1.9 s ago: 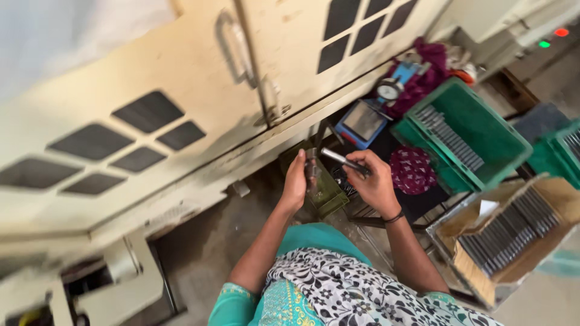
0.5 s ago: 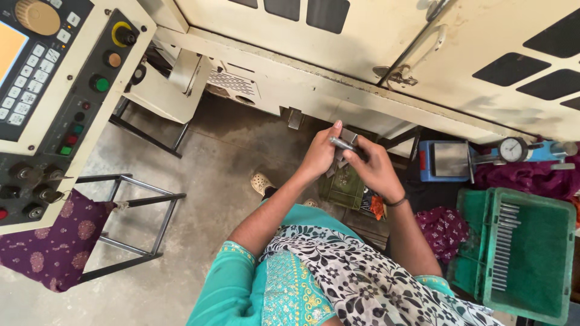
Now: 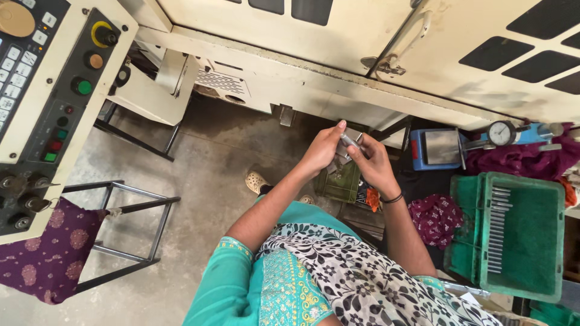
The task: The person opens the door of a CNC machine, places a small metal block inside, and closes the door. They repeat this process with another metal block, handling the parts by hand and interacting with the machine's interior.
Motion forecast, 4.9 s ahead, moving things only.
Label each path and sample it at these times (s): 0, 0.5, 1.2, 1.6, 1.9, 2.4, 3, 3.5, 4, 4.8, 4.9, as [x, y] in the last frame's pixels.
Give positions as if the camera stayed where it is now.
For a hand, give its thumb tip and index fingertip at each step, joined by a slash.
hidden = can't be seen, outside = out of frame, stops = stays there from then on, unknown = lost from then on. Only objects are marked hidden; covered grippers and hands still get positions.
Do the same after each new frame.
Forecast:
small flat metal snap gauge: [344, 149] [322, 135] [323, 129] [334, 133] [361, 155] [398, 193] [379, 184] [393, 189] [424, 260] [419, 227] [411, 208]
steel rod: [355, 146] [359, 137] [323, 148] [331, 150] [355, 170] [428, 214] [501, 219] hidden hidden hidden hidden
left hand: [341, 123]/[349, 143] [318, 111]/[324, 130] [312, 110]/[323, 126] [324, 113]/[332, 132] [360, 135]/[360, 155] [409, 175]/[403, 188] [381, 186]/[379, 181] [393, 188]/[397, 182] [422, 261]/[433, 259] [419, 227]/[426, 222] [411, 209]/[418, 202]
right hand: [348, 148]/[349, 149] [353, 147]/[359, 142] [327, 152]/[332, 149] [334, 153]/[339, 154] [347, 175]/[357, 183] [422, 220]/[417, 223] [505, 207]/[502, 212] [543, 243]/[533, 240] outside outside outside

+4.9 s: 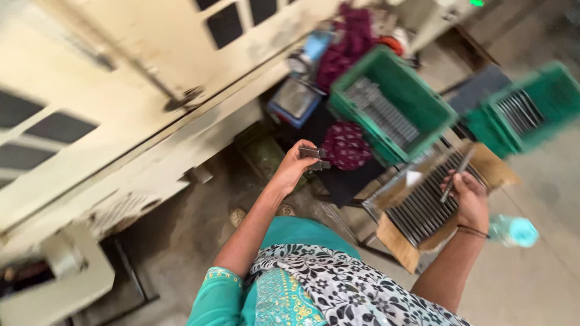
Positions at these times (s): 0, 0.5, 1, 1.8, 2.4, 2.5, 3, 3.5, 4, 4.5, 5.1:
small flat metal snap gauge: [314, 158] [213, 189] [146, 280] outside outside outside outside outside outside outside outside
steel rod: [458, 173] [256, 153] [163, 211] [100, 297] [125, 308] [131, 308] outside outside [133, 321] [136, 322] [141, 318]
left hand: [315, 159]/[314, 150] [213, 188]/[208, 181] [152, 276]/[143, 279] outside outside outside outside outside outside outside outside
right hand: [455, 171]/[449, 169] [264, 147]/[255, 150] [161, 189]/[159, 212] [83, 281]/[94, 304] [113, 298]/[121, 313] [119, 300]/[127, 314] outside [108, 323]/outside [123, 315]/outside [126, 316]/outside [131, 313]/[138, 324]

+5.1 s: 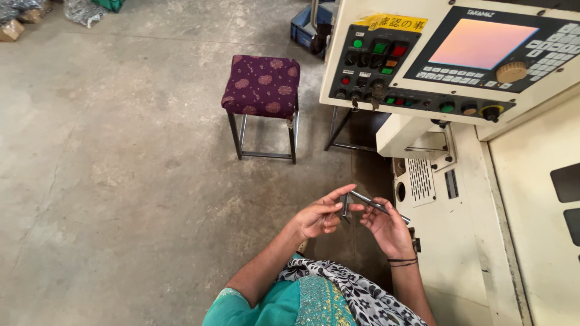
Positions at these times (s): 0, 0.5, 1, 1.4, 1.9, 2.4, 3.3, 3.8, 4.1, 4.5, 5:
small flat metal snap gauge: [345, 206] [335, 202] [274, 222] [209, 242] [188, 240] [182, 237] [276, 193] [325, 201] [333, 204] [323, 201] [308, 195]
steel rod: [380, 206] [371, 209] [320, 212] [270, 215] [247, 211] [249, 210] [335, 210] [372, 233] [380, 238] [372, 231] [356, 224]
left hand: [339, 203]/[352, 186] [334, 201]/[340, 181] [281, 224]/[282, 205] [227, 239]/[226, 224] [209, 236]/[208, 222] [203, 232]/[201, 220] [291, 203]/[296, 196] [340, 215]/[345, 213] [348, 221]/[352, 217] [339, 216]/[342, 213] [324, 210]/[326, 208]
right hand: [390, 206]/[375, 201] [380, 210]/[367, 202] [329, 210]/[314, 208] [276, 211]/[262, 212] [254, 204]/[241, 208] [255, 204]/[243, 209] [344, 207]/[330, 207] [383, 233]/[369, 228] [393, 240]/[377, 234] [383, 231]/[368, 227] [366, 223]/[352, 220]

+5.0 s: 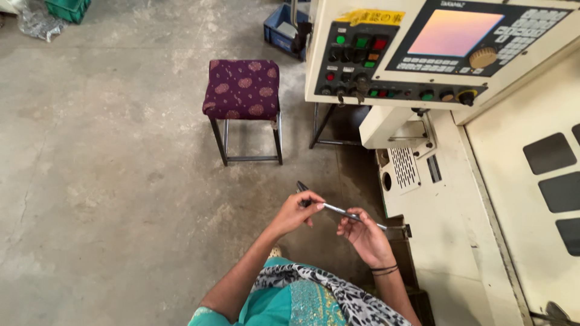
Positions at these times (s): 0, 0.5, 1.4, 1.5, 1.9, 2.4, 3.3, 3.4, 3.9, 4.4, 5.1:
small flat metal snap gauge: [304, 192] [281, 192] [267, 188] [262, 188] [265, 189] [271, 187] [272, 182] [270, 183] [248, 192] [234, 195] [246, 194]
steel rod: [354, 216] [329, 215] [312, 205] [307, 204] [309, 206] [317, 203] [319, 189] [318, 193] [294, 200] [281, 199] [293, 201]
left hand: [321, 205]/[323, 203] [297, 205]/[300, 203] [281, 196]/[285, 195] [276, 196]/[281, 196] [278, 196]/[282, 196] [287, 195]/[291, 193] [286, 189]/[290, 188] [285, 187]/[288, 187] [263, 198]/[266, 198] [250, 198]/[253, 198] [261, 199]/[264, 199]
right hand: [364, 214]/[350, 212] [337, 213]/[324, 212] [320, 203]/[307, 201] [316, 203]/[303, 200] [316, 203]/[304, 202] [325, 202]/[312, 200] [327, 187]/[314, 188] [324, 187]/[311, 188] [300, 196]/[287, 198] [286, 195]/[274, 197] [298, 197]/[285, 199]

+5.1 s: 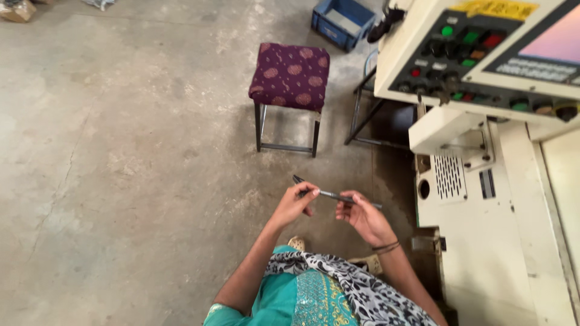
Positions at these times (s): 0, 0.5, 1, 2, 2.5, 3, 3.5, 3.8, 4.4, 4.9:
small flat metal snap gauge: [300, 185] [296, 175] [301, 174] [313, 178] [323, 185] [324, 189] stops
steel rod: [350, 199] [350, 173] [351, 171] [363, 199] [371, 211] stops
left hand: [316, 193]/[318, 193] [313, 183]/[316, 174] [317, 182]/[321, 174] [326, 184]/[332, 187] [337, 194]/[338, 199] [339, 198]/[340, 203] stops
right hand: [356, 196]/[342, 196] [356, 169]/[342, 170] [352, 169]/[340, 170] [371, 196]/[355, 198] [380, 208]/[364, 207] [382, 213]/[365, 213] [380, 212]/[364, 213] [379, 211]/[363, 212] [381, 210]/[364, 211] [383, 208]/[366, 211]

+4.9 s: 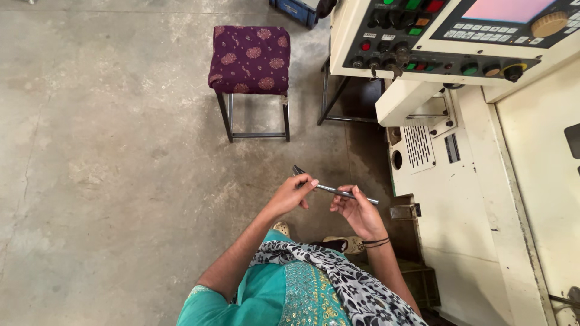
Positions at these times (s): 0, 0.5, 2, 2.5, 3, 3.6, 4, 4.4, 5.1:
small flat metal snap gauge: [300, 175] [301, 174] [301, 176] [302, 177] [276, 175] [201, 217] [176, 259] [179, 256] [218, 207]
steel rod: [346, 194] [346, 193] [346, 195] [347, 196] [325, 185] [250, 191] [215, 216] [218, 213] [259, 174]
left hand: [315, 182]/[314, 189] [315, 180]/[313, 188] [317, 181]/[315, 190] [318, 184]/[315, 192] [294, 178]/[292, 188] [219, 208]/[226, 214] [189, 242]/[201, 244] [191, 239]/[203, 241] [230, 205]/[229, 192]
right hand: [357, 187]/[341, 192] [357, 187]/[341, 190] [355, 189]/[341, 192] [355, 191]/[341, 194] [331, 179]/[318, 183] [252, 184]/[243, 194] [212, 207]/[209, 221] [214, 205]/[210, 219] [262, 164]/[252, 175]

